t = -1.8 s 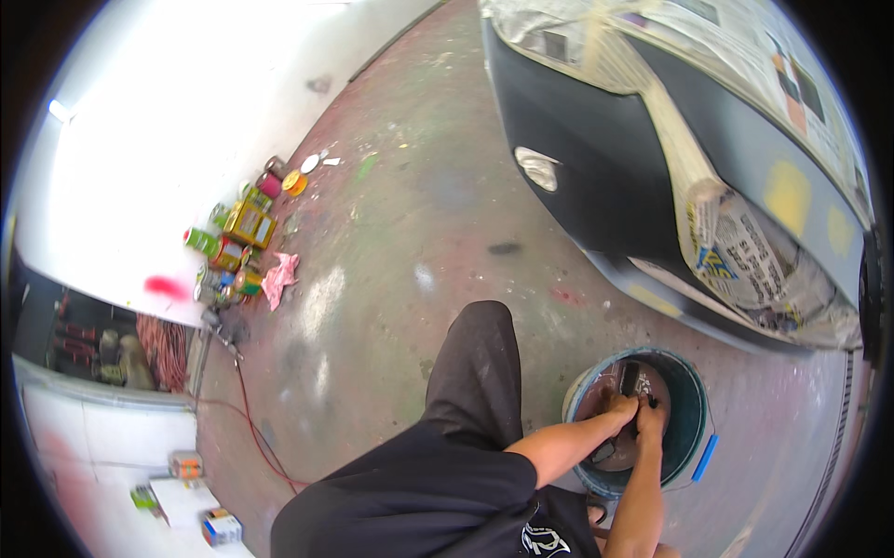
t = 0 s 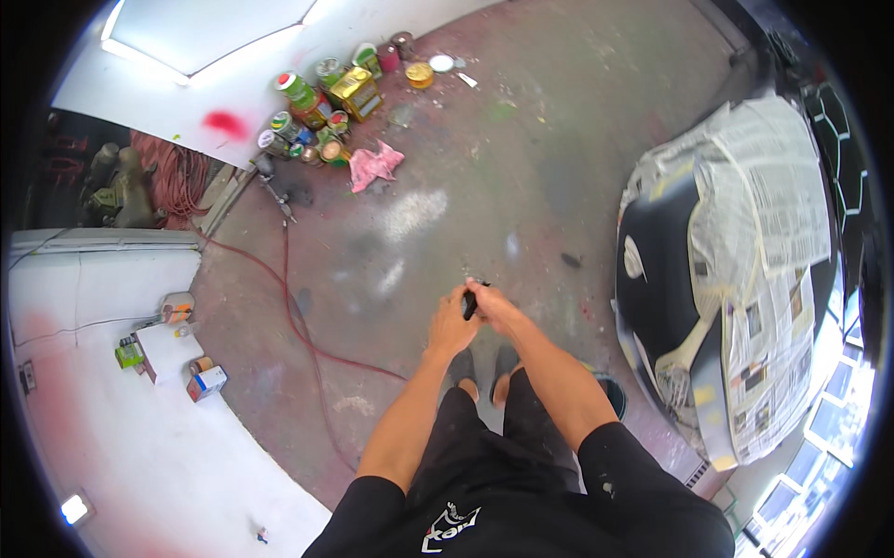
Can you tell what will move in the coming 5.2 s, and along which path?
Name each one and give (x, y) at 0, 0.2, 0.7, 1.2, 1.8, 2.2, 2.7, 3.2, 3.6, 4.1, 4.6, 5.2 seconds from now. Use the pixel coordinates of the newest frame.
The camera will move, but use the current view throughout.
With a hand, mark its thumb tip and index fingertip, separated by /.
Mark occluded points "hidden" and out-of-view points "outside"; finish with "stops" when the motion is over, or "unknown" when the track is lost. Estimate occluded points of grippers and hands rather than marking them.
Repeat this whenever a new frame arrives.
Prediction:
black sanding block wrapped in sandpaper: (469, 303) (402, 285) (416, 358) (461, 295) (393, 257) (352, 235) (319, 170) (407, 171) (500, 212) (581, 301) (688, 376) (699, 373)
small white piece of soap: (407, 40) (407, 40) (407, 40) (407, 40) (405, 41) (467, 77) (549, 200) (644, 376) (700, 387) (695, 401) (690, 414) (579, 367)
left hand: (483, 316)/(466, 285) (412, 294)/(394, 278) (426, 350)/(408, 353) (470, 289)/(457, 298) (446, 255)/(443, 266) (356, 236)/(349, 237) (324, 178)/(326, 169) (402, 177)/(411, 162) (496, 220)/(502, 204) (580, 312)/(586, 292) (672, 371)/(694, 383) (695, 363)/(703, 385)
right hand: (469, 275)/(461, 292) (436, 228)/(443, 240) (504, 121)/(506, 112) (440, 46)/(438, 45) (406, 43)/(406, 41) (465, 75)/(466, 77) (552, 202)/(551, 202) (645, 372)/(643, 376) (696, 386)/(703, 390) (694, 387)/(706, 389) (687, 415)/(691, 414) (580, 370)/(582, 359)

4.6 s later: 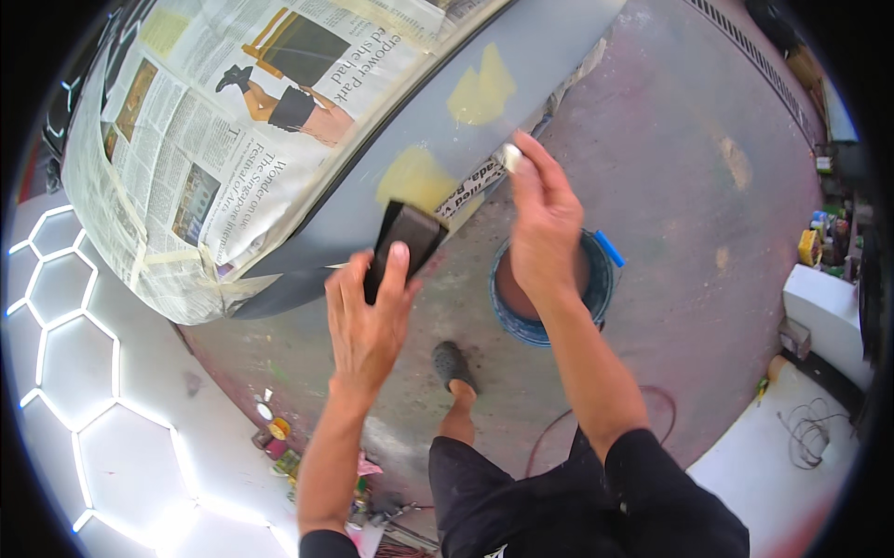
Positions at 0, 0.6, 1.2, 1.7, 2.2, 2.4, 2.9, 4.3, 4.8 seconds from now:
black sanding block wrapped in sandpaper: (401, 251) (382, 224) (435, 166) (387, 241) (419, 156) (369, 219) (374, 169) (417, 209) (467, 92)
small white piece of soap: (511, 158) (475, 357) (432, 360) (439, 360) (438, 358) (442, 360) (443, 356) (444, 356) (446, 348)
left hand: (408, 289)/(402, 250) (374, 233)/(406, 199) (399, 211)/(440, 176) (380, 248)/(415, 220) (390, 206)/(425, 168) (362, 236)/(384, 202) (361, 209)/(376, 168) (409, 215)/(424, 170) (448, 129)/(463, 78)
right hand: (515, 168)/(514, 143) (482, 350)/(468, 344) (436, 356)/(426, 351) (442, 357)/(433, 352) (442, 353)/(433, 349) (445, 356)/(436, 351) (446, 354)/(438, 348) (447, 352)/(440, 348) (450, 346)/(443, 341)

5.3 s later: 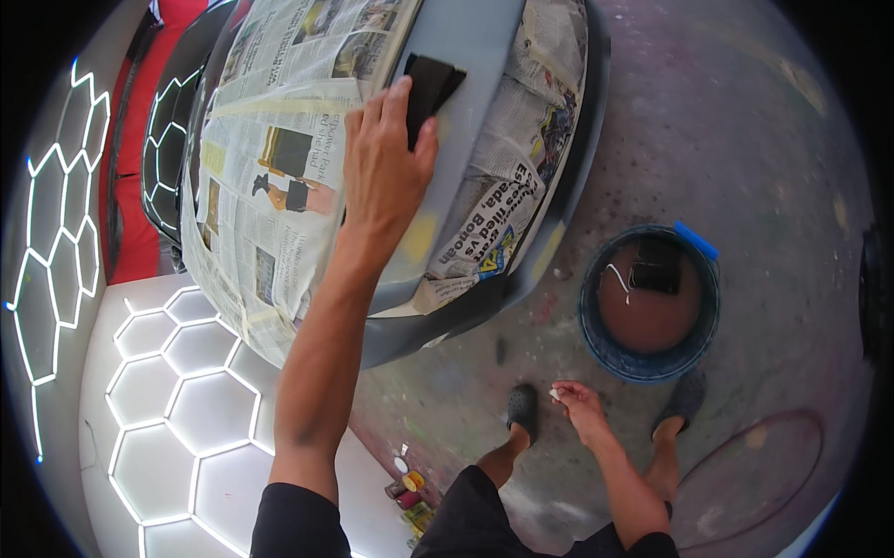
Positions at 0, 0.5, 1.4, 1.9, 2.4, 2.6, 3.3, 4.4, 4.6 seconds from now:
black sanding block wrapped in sandpaper: (425, 100) (409, 165) (419, 71) (435, 80) (449, 160) (435, 57) (425, 100) (406, 81) (398, 234)
left hand: (423, 130)/(403, 82) (420, 170)/(397, 129) (421, 104)/(397, 58) (440, 124)/(439, 77) (461, 172)/(456, 128) (446, 94)/(442, 51) (432, 121)/(408, 75) (408, 119)/(388, 72) (402, 242)/(383, 194)

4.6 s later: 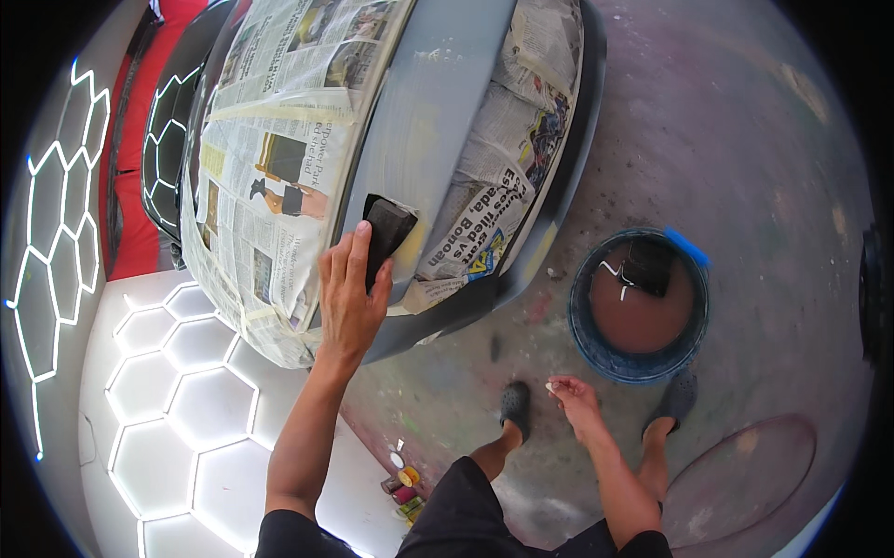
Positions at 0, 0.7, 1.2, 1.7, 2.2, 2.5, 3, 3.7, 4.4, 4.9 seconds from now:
black sanding block wrapped in sandpaper: (383, 237) (453, 71) (425, 126) (404, 182) (392, 232) (393, 284) (412, 233) (351, 268) (372, 199) (369, 186)
left hand: (387, 245)/(368, 199) (444, 106)/(433, 58) (423, 149)/(411, 101) (401, 207)/(387, 159) (391, 263)/(380, 216) (392, 292)/(384, 255) (405, 266)/(396, 224) (363, 270)/(338, 233) (377, 225)/(353, 181) (380, 195)/(355, 157)

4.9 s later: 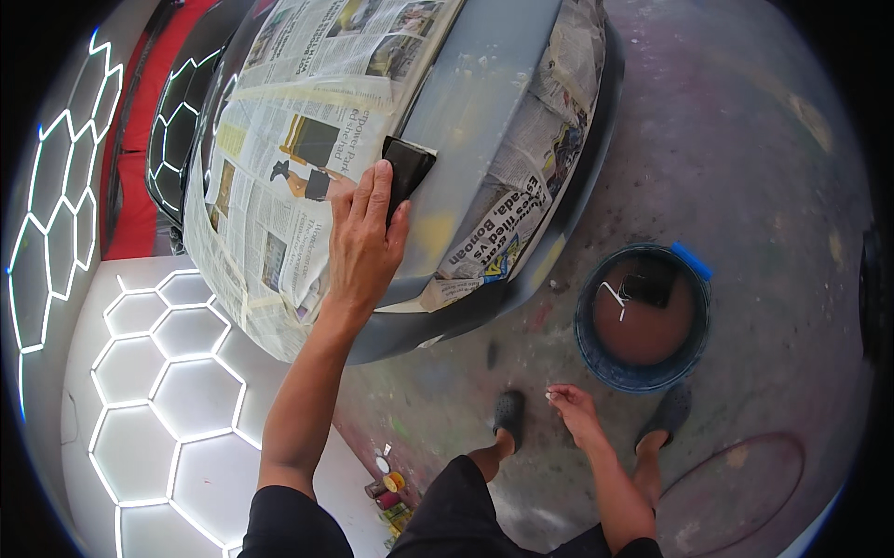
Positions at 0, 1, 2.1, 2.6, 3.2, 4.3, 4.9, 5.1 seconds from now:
black sanding block wrapped in sandpaper: (401, 179) (368, 272) (368, 266) (390, 194) (414, 203) (424, 254) (428, 250) (449, 210)
left hand: (411, 189)/(391, 148) (376, 287)/(358, 250) (375, 279)/(356, 242) (391, 240)/(371, 196) (414, 219)/(403, 170) (416, 272)/(418, 228) (414, 273)/(418, 230) (431, 238)/(439, 188)

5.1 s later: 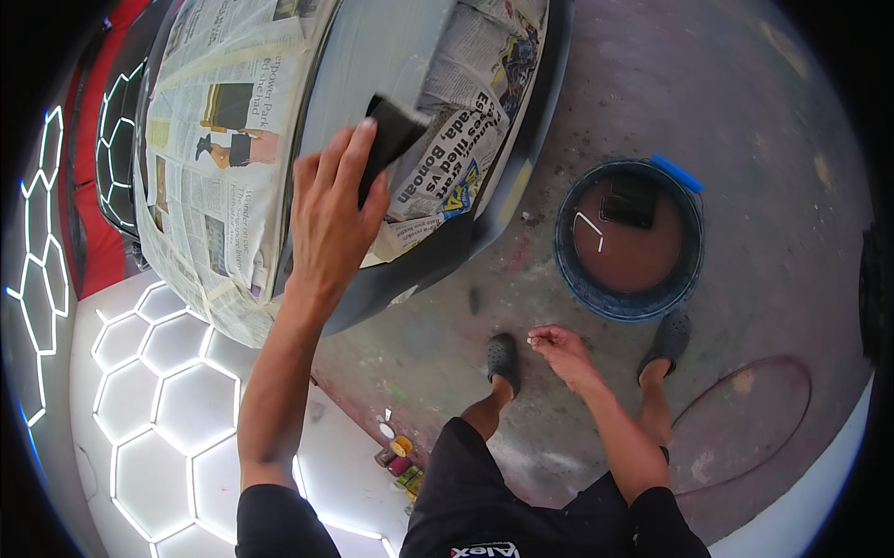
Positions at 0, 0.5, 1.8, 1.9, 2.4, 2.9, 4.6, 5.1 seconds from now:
black sanding block wrapped in sandpaper: (386, 142) (366, 215) (374, 198) (381, 97) (379, 49) (393, 22) (641, 331) (627, 264)
left hand: (373, 179)/(368, 119) (365, 219)/(358, 169) (372, 212)/(361, 161) (379, 128)/(368, 74) (373, 100)/(370, 47) (387, 66)/(384, 16) (613, 301)/(633, 305) (601, 237)/(614, 238)
right hand: (532, 341)/(529, 336) (536, 339)/(532, 334) (534, 341)/(531, 337) (531, 343)/(528, 338) (527, 341)/(525, 336) (527, 341)/(524, 335) (640, 267)/(634, 259) (626, 227)/(621, 224)

